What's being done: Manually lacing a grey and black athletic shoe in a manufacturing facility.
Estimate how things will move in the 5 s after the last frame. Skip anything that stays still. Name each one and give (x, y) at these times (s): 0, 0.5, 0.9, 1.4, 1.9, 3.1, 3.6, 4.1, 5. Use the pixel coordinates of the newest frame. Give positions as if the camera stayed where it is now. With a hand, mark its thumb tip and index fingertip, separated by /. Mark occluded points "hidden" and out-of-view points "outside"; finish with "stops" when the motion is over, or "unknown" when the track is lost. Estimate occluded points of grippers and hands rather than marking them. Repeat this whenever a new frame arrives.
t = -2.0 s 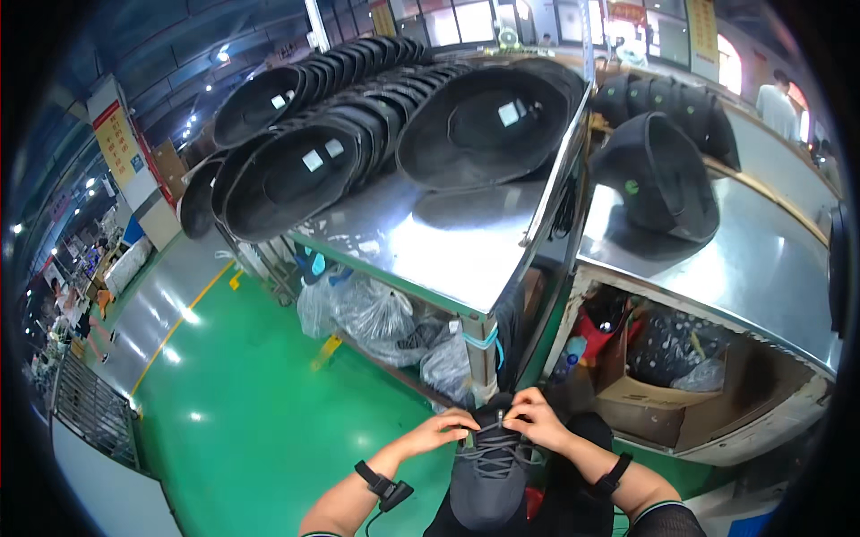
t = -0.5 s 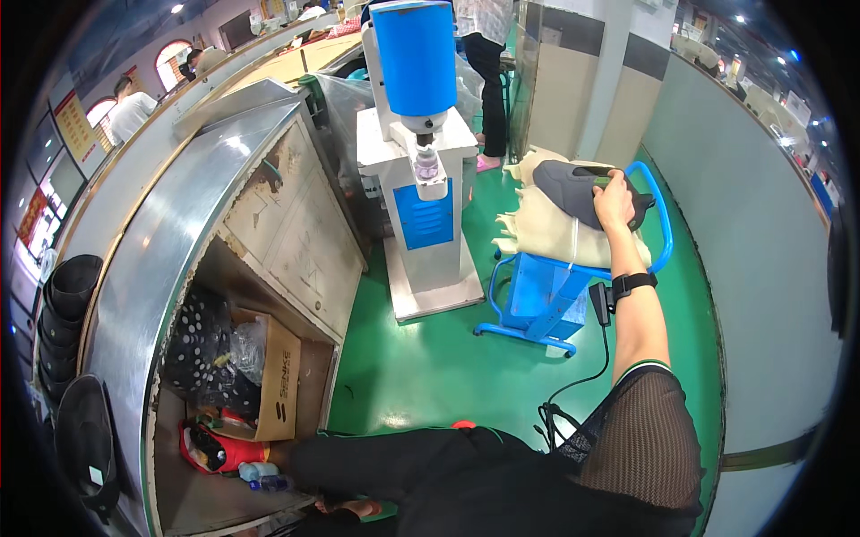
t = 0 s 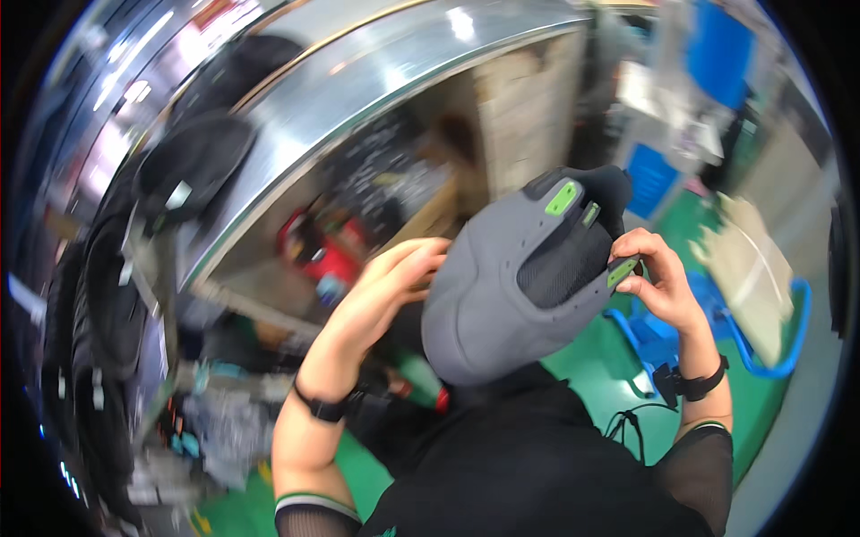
grey and black shoe upper: (527, 273) (386, 328) (352, 365) (368, 410) (361, 410) stops
grey shoelace: hidden hidden hidden hidden hidden (353, 451) (488, 431) (479, 422) (459, 462)
left hand: (434, 261)/(447, 245) (345, 349)/(346, 320) (335, 396)/(325, 379) (308, 401)/(305, 403) (311, 419)/(306, 414) outside outside (357, 526)/(355, 520) outside
right hand: (618, 286)/(618, 252) (414, 281)/(397, 262) (339, 334)/(334, 297) (342, 387)/(330, 360) (351, 350)/(346, 350) (439, 266)/(436, 276) (534, 114)/(523, 116) (398, 334)/(402, 340) (475, 196)/(462, 206)

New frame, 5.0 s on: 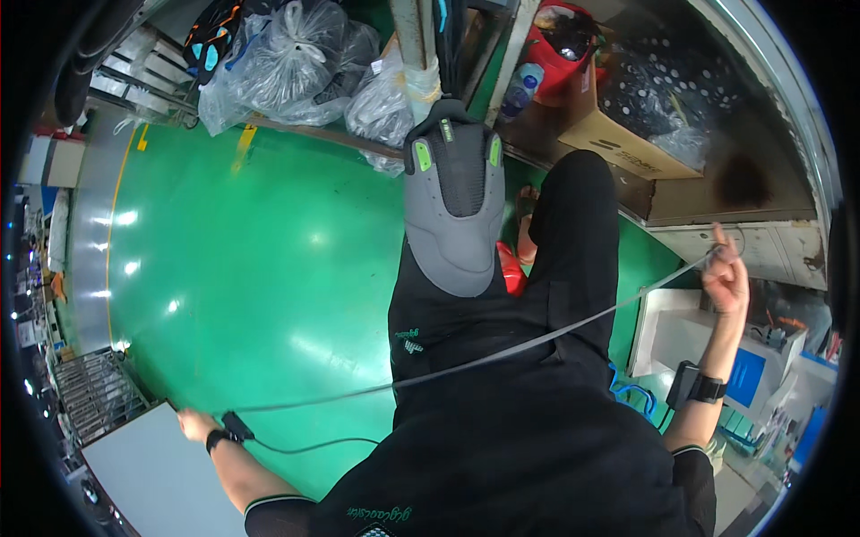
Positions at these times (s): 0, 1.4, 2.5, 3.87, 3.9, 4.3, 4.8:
grey shoelace: (484, 360) (497, 323) (496, 317) (488, 317) (489, 316) (547, 214) (474, 307)
left hand: (190, 412)/(191, 414) (434, 222)/(423, 227) (428, 227)/(440, 204) (425, 225)/(418, 206) (425, 225)/(417, 206) (418, 228)/(406, 209) (411, 239)/(401, 221)
right hand: (727, 239)/(712, 224) (500, 232)/(495, 232) (496, 221)/(486, 204) (482, 190)/(482, 194) (482, 188)/(481, 193) (462, 255)/(463, 253) (436, 210)/(437, 203)

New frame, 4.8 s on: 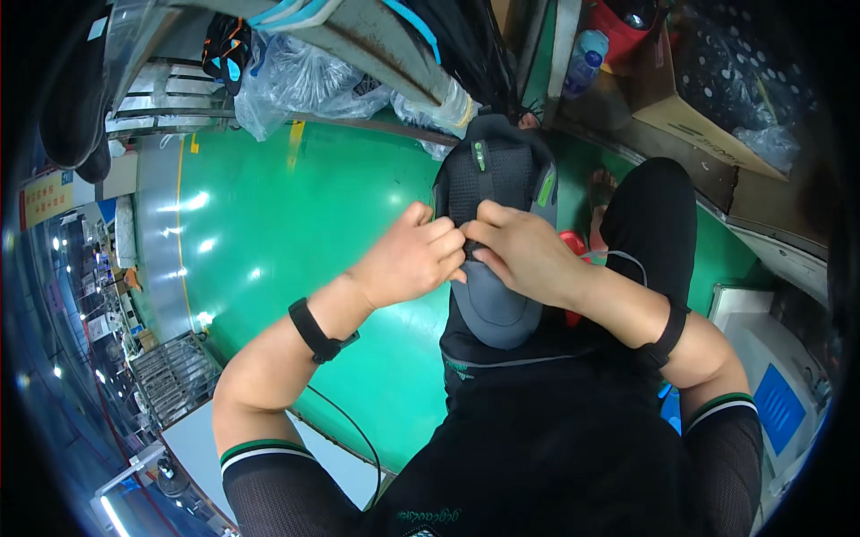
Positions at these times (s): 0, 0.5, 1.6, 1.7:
left hand: (457, 279)/(445, 261) (462, 282)/(447, 267) (466, 227)/(461, 227) (466, 215)/(462, 218)
right hand: (482, 253)/(482, 246) (496, 265)/(495, 258) (489, 214)/(476, 212) (486, 211)/(474, 208)

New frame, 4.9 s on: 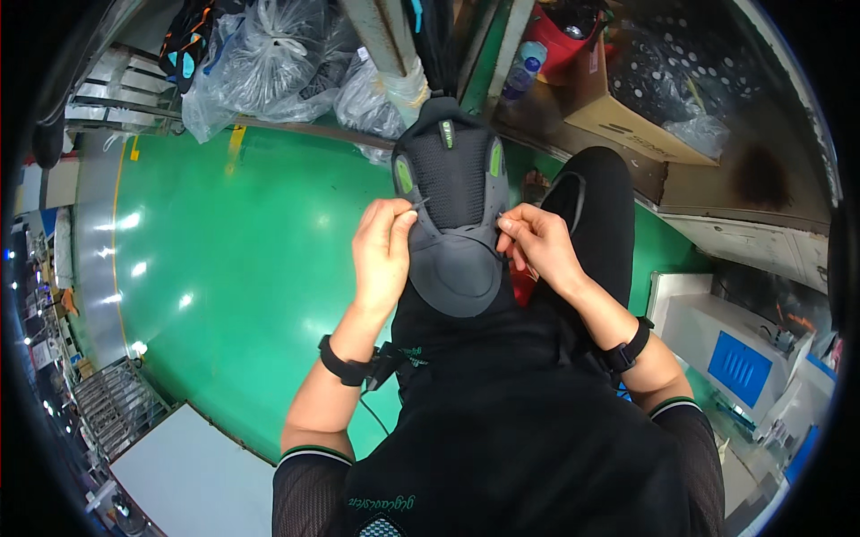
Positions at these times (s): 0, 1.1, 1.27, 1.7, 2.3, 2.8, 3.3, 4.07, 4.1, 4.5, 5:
grey shoelace: (454, 234) (458, 230) (453, 229) (457, 232) (463, 229) (463, 222) (454, 212) (455, 224) (456, 224) (457, 224) (467, 217)
left hand: (410, 215)/(407, 212) (421, 205)/(412, 204) (421, 213)/(416, 203) (429, 213)/(419, 216) (444, 200)/(435, 204) (446, 201)/(444, 206) (353, 191)/(363, 176) (402, 205)/(400, 202) (402, 208)/(400, 205) (410, 212)/(408, 216) (437, 196)/(420, 193)
right hand: (504, 223)/(501, 232) (509, 198)/(500, 188) (507, 204)/(503, 196) (521, 222)/(507, 201) (500, 217)/(511, 203) (470, 258)/(480, 250) (584, 144)/(571, 117) (503, 200)/(508, 204) (502, 200)/(510, 205) (522, 203)/(513, 192) (511, 189)/(505, 180)

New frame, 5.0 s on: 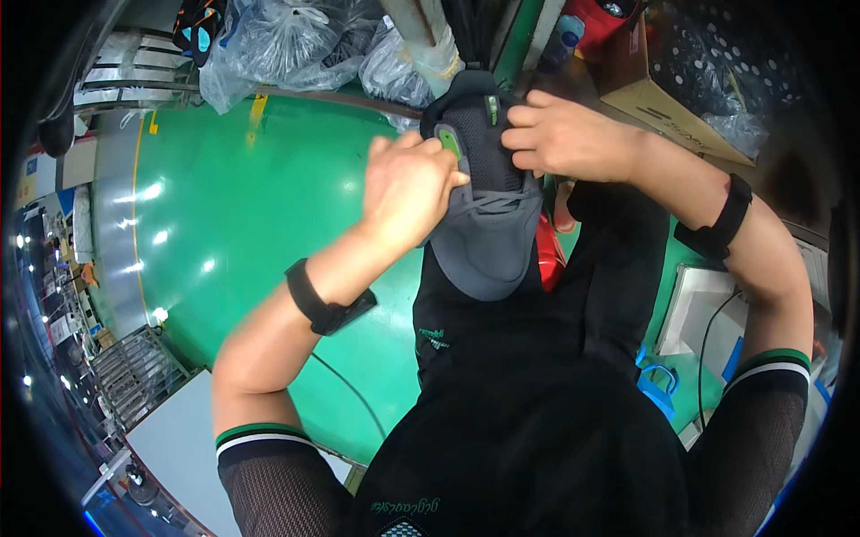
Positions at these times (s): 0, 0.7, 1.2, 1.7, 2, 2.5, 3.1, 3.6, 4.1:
grey and black shoe upper: (484, 188) (479, 186) (485, 191) (498, 192) (501, 191) (496, 191) (479, 190) stops
grey shoelace: (493, 201) (480, 207) (488, 206) (498, 207) (509, 207) (495, 202) (484, 200) (482, 183) (485, 192)
left hand: (462, 178)/(444, 175) (448, 180)/(442, 177) (455, 161)/(457, 155) (474, 168)/(465, 145) (484, 176)/(486, 166) (488, 135)/(485, 130) (464, 194)/(457, 178) (342, 154)/(344, 154) (423, 204)/(420, 178)
right hand: (541, 174)/(535, 164) (503, 165)/(506, 168) (508, 249)/(512, 245) (545, 229)/(542, 230) (544, 204)/(540, 205) (521, 164)/(526, 160) (506, 160)/(502, 137) (645, 112)/(632, 98) (542, 189)/(547, 206)

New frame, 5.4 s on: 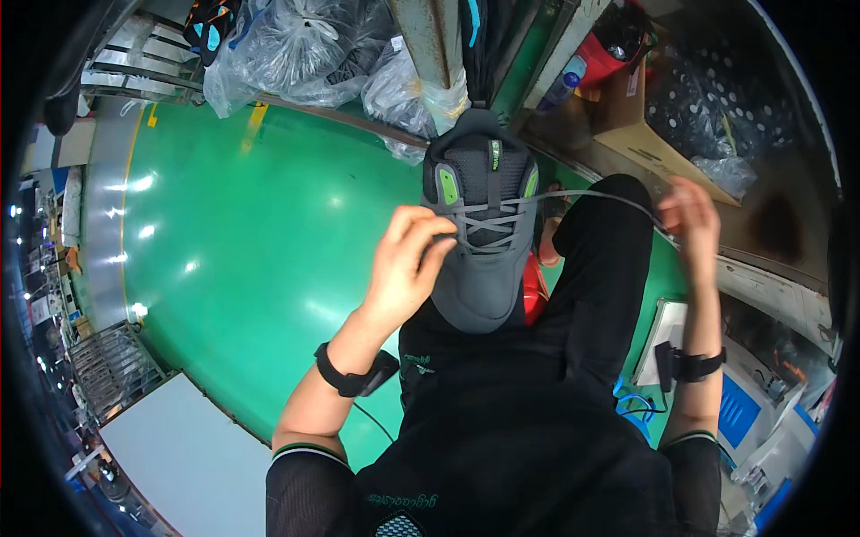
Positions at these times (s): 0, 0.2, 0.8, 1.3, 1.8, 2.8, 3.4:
grey shoelace: (488, 222) (497, 225) (509, 226) (484, 221) stops
left hand: (444, 238)/(447, 233) (466, 250)/(474, 245) (469, 253)/(460, 221) (207, 248)/(206, 248) (440, 202)/(430, 201) (433, 209)/(435, 188) (472, 169)/(471, 181)
right hand: (680, 192)/(672, 179) (532, 240)/(529, 222) (552, 231)/(560, 226) (583, 167)/(570, 151) (542, 209)/(543, 211) (535, 201)/(536, 181) (515, 177)/(521, 187)

